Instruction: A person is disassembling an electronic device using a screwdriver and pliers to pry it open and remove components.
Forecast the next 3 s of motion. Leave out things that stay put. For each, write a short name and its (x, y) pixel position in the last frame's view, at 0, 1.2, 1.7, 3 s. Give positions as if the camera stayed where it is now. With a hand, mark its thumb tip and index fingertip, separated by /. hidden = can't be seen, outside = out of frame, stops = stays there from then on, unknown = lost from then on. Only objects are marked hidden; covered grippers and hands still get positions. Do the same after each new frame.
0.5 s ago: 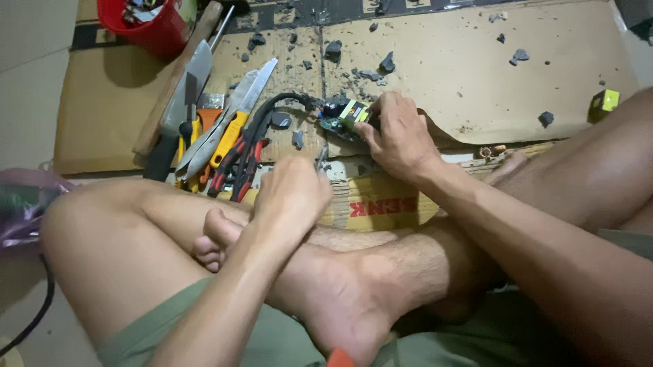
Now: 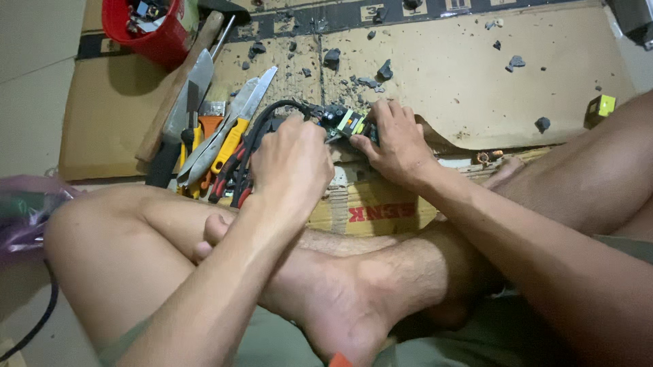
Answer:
circuit board with yellow-green transformer: (350, 122) (351, 122) (365, 124) (361, 125)
left hand: (320, 149)/(321, 148) (322, 123)/(314, 140) (350, 100)/(342, 104) (350, 104)/(338, 92)

